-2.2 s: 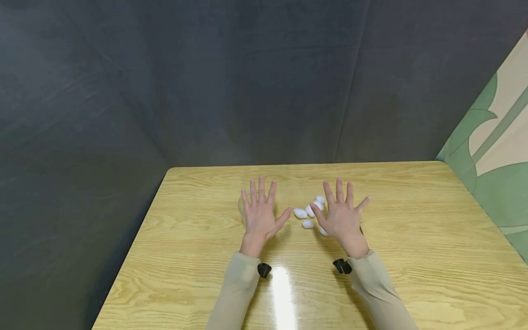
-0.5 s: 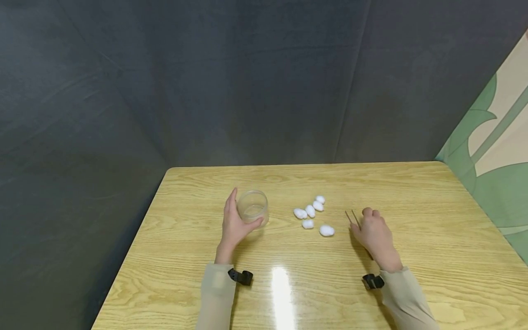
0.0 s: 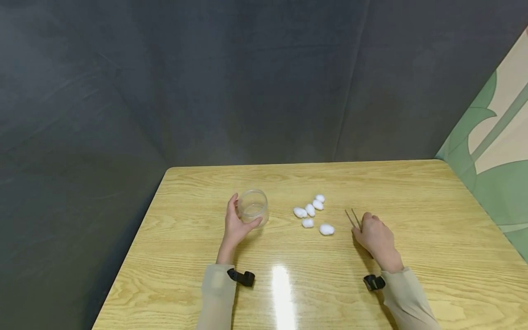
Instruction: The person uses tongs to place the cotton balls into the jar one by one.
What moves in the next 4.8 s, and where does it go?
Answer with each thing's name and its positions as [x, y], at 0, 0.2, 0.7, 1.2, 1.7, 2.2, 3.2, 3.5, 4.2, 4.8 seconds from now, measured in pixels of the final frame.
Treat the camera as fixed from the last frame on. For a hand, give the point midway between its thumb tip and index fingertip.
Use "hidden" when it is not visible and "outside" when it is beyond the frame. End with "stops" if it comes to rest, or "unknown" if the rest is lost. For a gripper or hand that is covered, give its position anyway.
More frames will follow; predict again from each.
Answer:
metal tongs: [359, 228] [359, 229] [360, 228] [359, 228] [353, 239] [347, 246] [347, 248] [347, 245] [346, 238] [335, 228]
white cotton ball: [327, 229] [327, 229] [327, 229] [327, 229] [327, 229] [327, 229] [326, 229] [327, 224] [325, 213] [314, 203]
right hand: [366, 230] [366, 232] [371, 232] [371, 232] [363, 245] [355, 250] [352, 251] [353, 248] [351, 236] [340, 227]

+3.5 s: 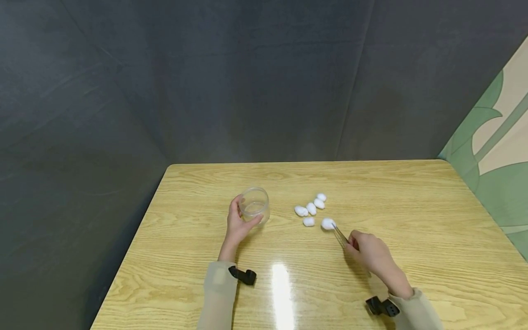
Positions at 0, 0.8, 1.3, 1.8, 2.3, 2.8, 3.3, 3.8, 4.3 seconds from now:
metal tongs: [348, 245] [348, 238] [336, 227] [322, 223] [304, 219] [284, 218] [276, 217] [279, 219] [289, 217]
white cotton ball: [328, 224] [326, 212] [315, 202] [301, 197] [282, 196] [263, 198] [256, 201] [255, 215] [255, 215]
right hand: [354, 248] [352, 236] [341, 227] [327, 221] [309, 219] [290, 219] [281, 218] [283, 219] [294, 217]

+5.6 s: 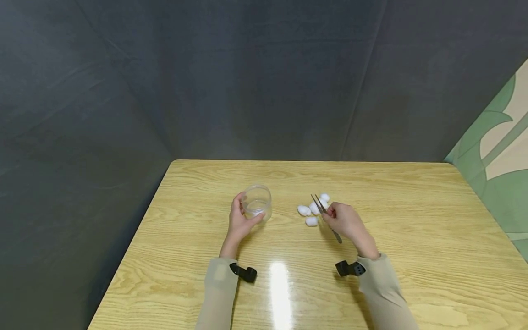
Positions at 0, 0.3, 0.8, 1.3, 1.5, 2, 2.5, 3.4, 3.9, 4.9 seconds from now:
metal tongs: [327, 217] [333, 219] [338, 222] [337, 223] [336, 222] [336, 222] [336, 220] [319, 218] [303, 216] [280, 215]
white cotton ball: [323, 204] [323, 204] [323, 204] [323, 204] [323, 204] [322, 203] [320, 200] [302, 194] [284, 191] [265, 211]
right hand: [332, 217] [339, 220] [343, 223] [341, 224] [341, 223] [341, 223] [341, 220] [325, 216] [307, 214] [285, 215]

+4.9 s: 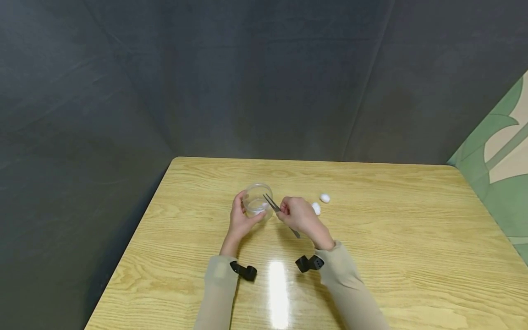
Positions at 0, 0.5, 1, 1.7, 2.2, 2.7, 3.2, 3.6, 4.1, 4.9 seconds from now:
metal tongs: [281, 214] [287, 214] [302, 213] [323, 214] [336, 214] [339, 215] [339, 217] [339, 217] [337, 215] [326, 211]
white cotton ball: [325, 198] [325, 198] [325, 198] [325, 198] [325, 198] [325, 198] [325, 198] [324, 197] [323, 194] [311, 187]
right hand: [286, 214] [292, 214] [306, 213] [328, 213] [342, 214] [345, 216] [342, 218] [343, 216] [343, 214] [332, 209]

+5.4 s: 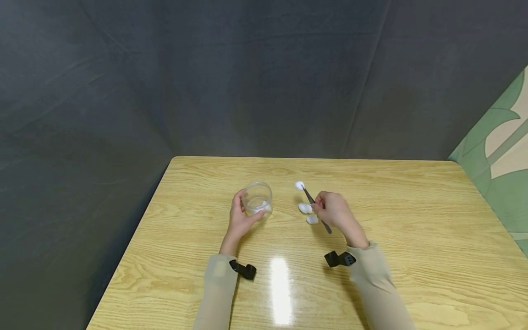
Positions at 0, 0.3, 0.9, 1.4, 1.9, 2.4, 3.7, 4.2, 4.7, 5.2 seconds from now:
metal tongs: [316, 209] [309, 209] [293, 211] [284, 213] [283, 212] [294, 212] [328, 216] [332, 221] stops
white cotton ball: [299, 185] [292, 185] [275, 187] [265, 191] [264, 204] stops
right hand: [321, 207] [314, 207] [297, 209] [288, 212] [288, 212] [297, 212] [333, 216] [337, 221] stops

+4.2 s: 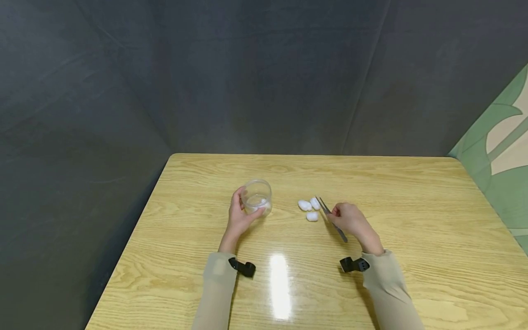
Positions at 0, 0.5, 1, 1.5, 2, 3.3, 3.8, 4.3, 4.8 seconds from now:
metal tongs: [332, 218] [331, 222] [331, 222] [330, 217] [324, 214] [293, 210] [282, 211] [282, 211] [290, 210]
white cotton ball: [315, 204] [315, 204] [315, 204] [314, 198] [309, 194] [275, 188] [264, 191] [259, 195] [257, 196]
right hand: [337, 218] [336, 222] [335, 220] [335, 215] [329, 212] [297, 208] [286, 210] [286, 211] [294, 210]

